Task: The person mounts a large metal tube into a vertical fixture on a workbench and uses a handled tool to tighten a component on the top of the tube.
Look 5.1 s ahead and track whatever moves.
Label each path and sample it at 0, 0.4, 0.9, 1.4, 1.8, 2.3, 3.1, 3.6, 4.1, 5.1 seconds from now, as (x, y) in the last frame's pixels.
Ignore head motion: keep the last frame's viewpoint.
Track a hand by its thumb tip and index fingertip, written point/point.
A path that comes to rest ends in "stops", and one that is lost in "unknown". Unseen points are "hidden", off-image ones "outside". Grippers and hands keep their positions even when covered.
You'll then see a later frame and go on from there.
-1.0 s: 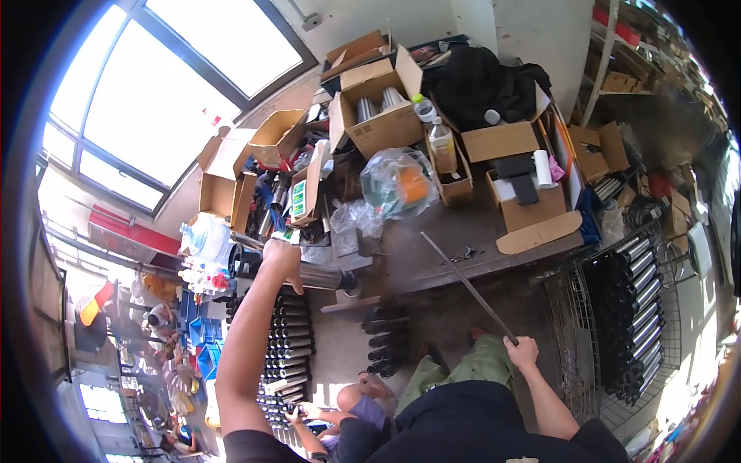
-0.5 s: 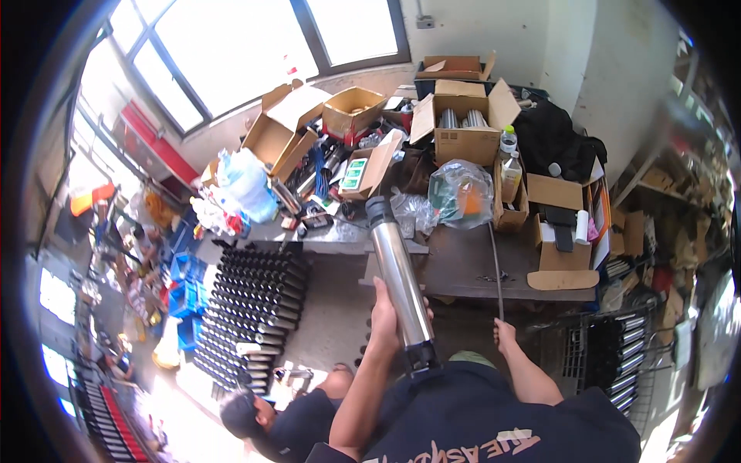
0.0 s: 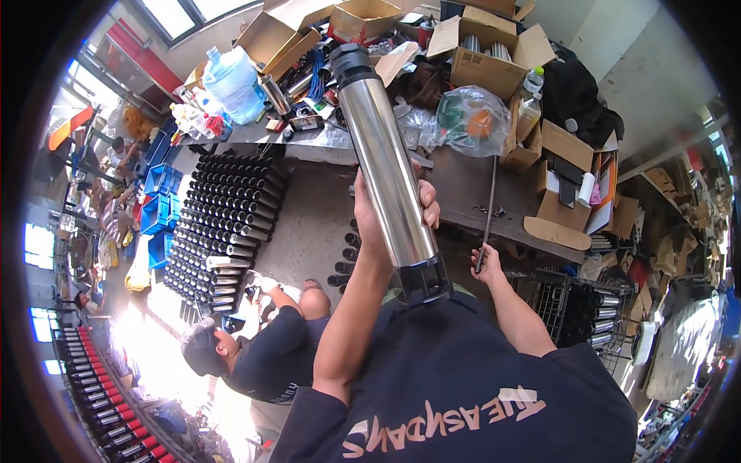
steel tube with black end caps: (388, 171) (377, 157) (362, 182) (329, 173) (358, 186) (376, 194) (384, 147) (383, 152) (386, 142) (386, 161)
long metal rod: (490, 213) (492, 213) (492, 213) (492, 213) (492, 213) (504, 219) (478, 161) (489, 111) (482, 111) (497, 193)
left hand: (361, 167)/(419, 163) (340, 175)/(393, 171) (327, 176)/(378, 178) (291, 186)/(344, 162) (328, 179)/(374, 173) (352, 180)/(392, 188) (376, 129)/(394, 139) (375, 130)/(391, 139) (380, 127)/(393, 134) (354, 161)/(398, 164)
right hand: (484, 244)/(479, 250) (480, 244)/(478, 249) (494, 258)/(490, 266) (493, 262)/(489, 269) (481, 243)/(478, 250) (498, 272)/(496, 289) (534, 217)/(542, 228) (548, 153)/(547, 168) (542, 148)/(542, 162) (481, 247)/(482, 255)

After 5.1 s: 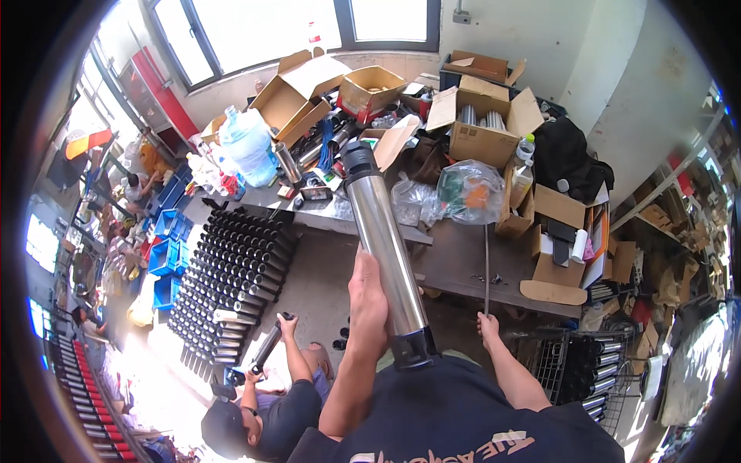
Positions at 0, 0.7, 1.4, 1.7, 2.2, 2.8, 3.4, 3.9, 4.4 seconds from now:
steel tube with black end caps: (386, 251) (384, 267) (386, 273) (385, 276) (394, 287) (380, 217) (380, 219) (382, 219) (390, 258)
long metal rod: (487, 266) (480, 284) (476, 285) (480, 289) (500, 284) (469, 207) (459, 198) (460, 202) (501, 234)
left hand: (358, 253)/(396, 253) (361, 257)/(397, 259) (364, 260)/(400, 264) (362, 262)/(399, 264) (379, 275)/(407, 280) (371, 205)/(390, 210) (372, 212)/(393, 223) (376, 215)/(397, 230) (365, 234)/(391, 230)
right hand: (479, 311)/(480, 319) (481, 342)/(485, 346) (474, 325)/(480, 323) (477, 308)/(477, 320) (495, 344)/(496, 358) (533, 245)/(543, 252) (540, 193)/(544, 207) (548, 202)/(550, 215) (538, 272)/(539, 289)

